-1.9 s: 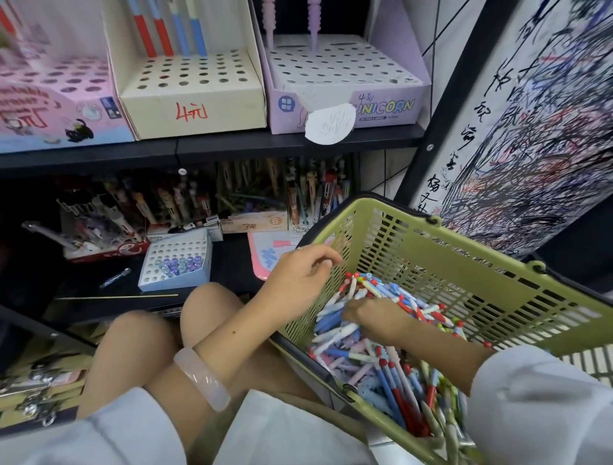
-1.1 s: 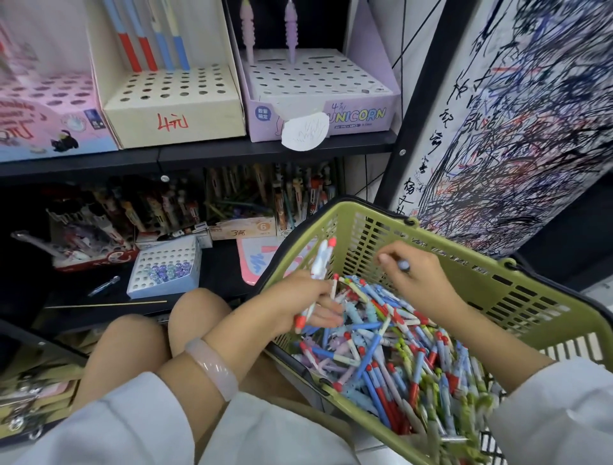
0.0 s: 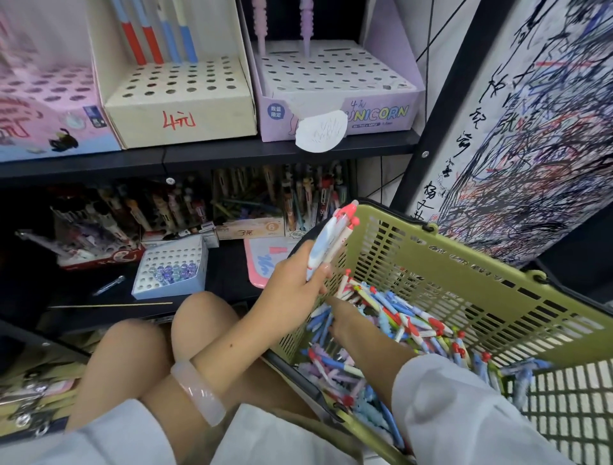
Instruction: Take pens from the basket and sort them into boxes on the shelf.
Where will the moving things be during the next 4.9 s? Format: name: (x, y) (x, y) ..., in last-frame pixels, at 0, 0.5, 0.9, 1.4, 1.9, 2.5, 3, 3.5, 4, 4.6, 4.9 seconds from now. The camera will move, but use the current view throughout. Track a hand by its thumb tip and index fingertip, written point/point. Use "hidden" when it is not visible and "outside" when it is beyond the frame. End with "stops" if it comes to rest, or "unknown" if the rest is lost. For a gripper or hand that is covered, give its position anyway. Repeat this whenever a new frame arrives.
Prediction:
white and blue pen with red ball top: hidden (371, 306) (351, 253) (288, 155) (170, 42) outside (170, 16) outside stops
white and pale blue pen with red clicker: hidden hidden hidden (240, 171) (164, 137) (83, 43) (79, 44) (89, 25) outside outside outside
white and pale blue pen with red clicker: (319, 251) (318, 293) (317, 259) (201, 189) (121, 134) (36, 44) (29, 52) (44, 59) outside outside outside
left hand: (329, 259)/(333, 241) (337, 280)/(350, 277) (334, 238)/(345, 224) (242, 163)/(251, 170) (169, 132)/(164, 115) (88, 27)/(100, 34) (75, 32)/(101, 60) (74, 25)/(96, 47) (38, 22)/(54, 41) outside outside
right hand: (326, 300)/(314, 324) (349, 287)/(346, 294) (330, 243)/(311, 245) (264, 110)/(259, 153) (163, 2)/(120, 17) outside (163, 28)/(176, 35) outside/(74, 20) outside outside outside

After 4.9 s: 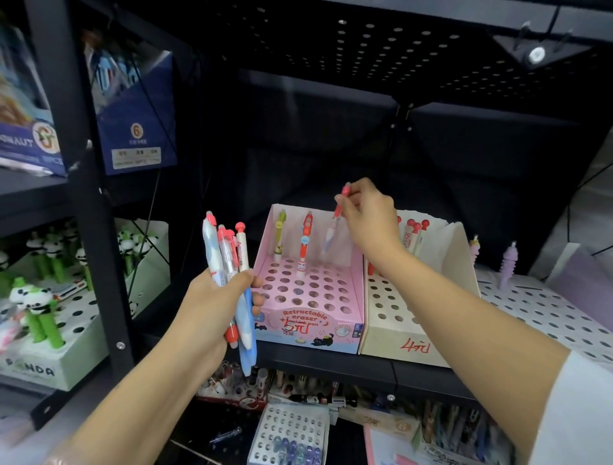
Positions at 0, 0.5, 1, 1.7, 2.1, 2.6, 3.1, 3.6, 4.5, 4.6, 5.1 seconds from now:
white and pale blue pen with red clicker: (335, 219) (320, 240) stops
white and blue pen with red ball top: (246, 290) (259, 291) (294, 265) (332, 231) (376, 210) (433, 247) (434, 257) stops
white and blue pen with red ball top: hidden hidden hidden hidden hidden (298, 304) (303, 285) (320, 255) (414, 257) stops
white and pale blue pen with red clicker: hidden (248, 291) (265, 288) (272, 282) (273, 279) (297, 276) (296, 280) (293, 288) (311, 290) (315, 290) (341, 221)
white and pale blue pen with red clicker: hidden (235, 267) (253, 266) (259, 261) (260, 260) (281, 256) (282, 254) (280, 257) (299, 264) (301, 265) (269, 259)
white and pale blue pen with red clicker: (220, 283) (230, 284) (248, 283) (254, 278) (256, 274) (278, 270) (275, 269) (271, 275) (289, 282) (293, 282) (257, 280)
left hand: (250, 271)/(255, 271) (263, 272)/(268, 275) (281, 269)/(287, 269) (292, 270)/(289, 271) (294, 265)/(294, 268) (309, 253)/(306, 247) (310, 258)/(314, 257) (306, 265)/(309, 260) (316, 270)/(325, 269) (320, 271)/(329, 273) (285, 254)/(293, 255)
right hand: (338, 191)/(343, 192) (319, 227)/(330, 242) (295, 225)/(291, 237) (350, 191)/(335, 200) (396, 172)/(384, 180) (435, 216)/(439, 225) (387, 205)/(382, 210) (331, 223)/(320, 221) (411, 230)/(423, 231) (409, 214)/(414, 210) (357, 184)/(354, 192)

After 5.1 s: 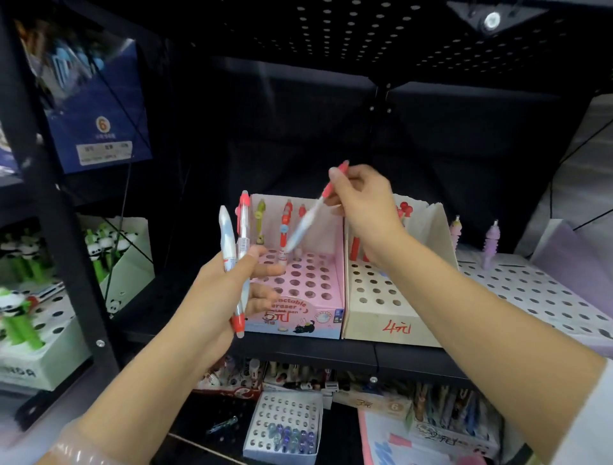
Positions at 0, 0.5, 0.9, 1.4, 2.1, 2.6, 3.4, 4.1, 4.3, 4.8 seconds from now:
white and pale blue pen with red clicker: (316, 207) (300, 234) stops
white and pale blue pen with red clicker: (243, 249) (240, 259) (262, 255) (311, 224) (300, 242) stops
white and pale blue pen with red clicker: (232, 270) (223, 279) (238, 277) (230, 282) (234, 288) (289, 275) (313, 213) (300, 246) stops
left hand: (259, 243)/(268, 244) (246, 251)/(259, 253) (274, 260)/(266, 267) (249, 255)/(258, 256) (235, 260)/(259, 262) (280, 245)/(296, 247) (248, 241)/(267, 240) (263, 278)/(279, 269) (372, 346)/(387, 338) outside
right hand: (331, 168)/(328, 177) (295, 218)/(304, 228) (264, 194)/(278, 217) (320, 189)/(317, 193) (299, 224)/(303, 220) (307, 226)/(297, 213) (322, 176)/(320, 187) (295, 259)/(301, 262) (368, 307)/(361, 313) outside

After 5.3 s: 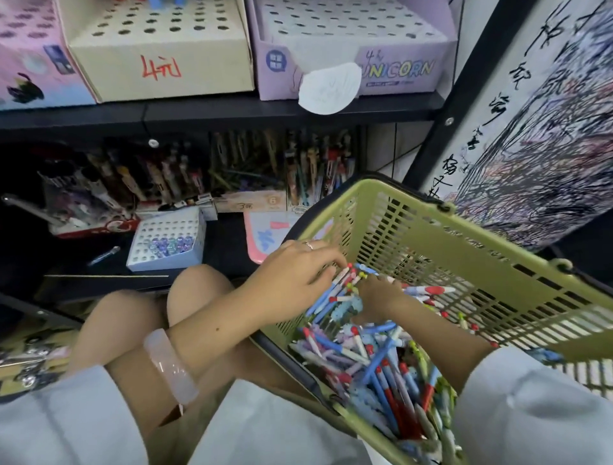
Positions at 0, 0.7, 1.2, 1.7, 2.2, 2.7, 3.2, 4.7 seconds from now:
blue and red pen with red ball top: hidden hidden hidden (358, 305) (286, 236) (206, 124) outside outside
blue and red pen with red ball top: hidden hidden hidden hidden (281, 185) (205, 145) (75, 52) outside
green pen with ball top: hidden hidden (410, 266) (364, 260) (268, 163) (178, 136) (54, 86) outside
light blue unicorn pen: hidden hidden (391, 267) (354, 214) (241, 135) (146, 96) outside outside
light blue unicorn pen: hidden hidden (403, 266) (372, 214) (264, 131) (168, 94) outside outside
left hand: (336, 261)/(347, 259) (332, 260)/(345, 260) (347, 249)/(358, 236) (387, 246)/(390, 222) (290, 161)/(304, 171) (200, 136)/(210, 141) (33, 24)/(78, 59) outside
right hand: (350, 320)/(359, 287) (353, 349)/(330, 305) (377, 238)/(383, 240) (349, 172)/(343, 182) (293, 170)/(279, 186) (202, 78)/(194, 93) outside outside

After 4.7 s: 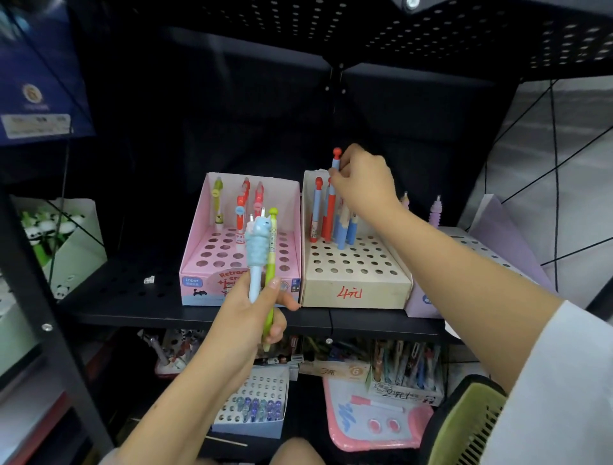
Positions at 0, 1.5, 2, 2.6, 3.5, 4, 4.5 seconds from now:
blue and red pen with red ball top: (331, 195) (329, 211) stops
green pen with ball top: (270, 273) (394, 173) (370, 196) (361, 209) (351, 212) stops
light blue unicorn pen: (251, 254) (310, 244) (319, 251) (321, 246) (487, 201) (474, 214) (470, 207)
light blue unicorn pen: (258, 254) (300, 241) (291, 246) (292, 245) (405, 218) (414, 219) (413, 224)
left hand: (275, 275)/(282, 283) (315, 258)/(326, 261) (305, 267)/(318, 264) (306, 265)/(320, 253) (398, 229)/(411, 234) (411, 231)/(418, 234) (407, 238)/(418, 236)
right hand: (332, 162)/(341, 165) (416, 139)/(409, 155) (376, 165)/(381, 174) (378, 203)/(377, 200) (495, 174)/(495, 176) (477, 194)/(479, 196) (480, 186)/(477, 187)

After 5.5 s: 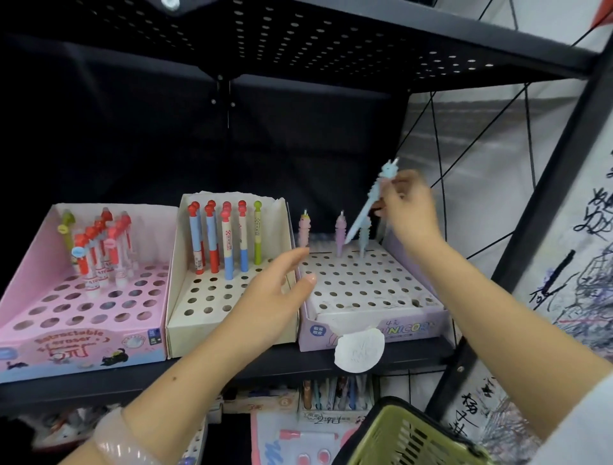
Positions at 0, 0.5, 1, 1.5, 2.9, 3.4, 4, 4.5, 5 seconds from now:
light blue unicorn pen: (372, 199) (377, 227) (376, 235) stops
purple unicorn pen: hidden hidden hidden hidden outside outside (210, 404) (172, 387) (153, 363)
white and blue pen with red ball top: hidden hidden hidden hidden outside (359, 463) (325, 378) (223, 347) (202, 332)
bunch of assorted pens: hidden hidden hidden hidden outside outside (234, 432) (186, 415) (168, 395)
left hand: (313, 270)/(315, 239) (305, 275)/(313, 255) (320, 304)/(333, 287) outside outside (330, 430)/(346, 423) (236, 372)/(235, 391) (217, 368)/(219, 362) (203, 345)/(201, 337)
right hand: (384, 176)/(385, 177) (379, 214)/(388, 215) (384, 243)/(375, 242) outside (396, 462)/outside (328, 462)/(313, 459) (289, 357)/(262, 372) (187, 324)/(159, 336) (190, 263)/(173, 274)

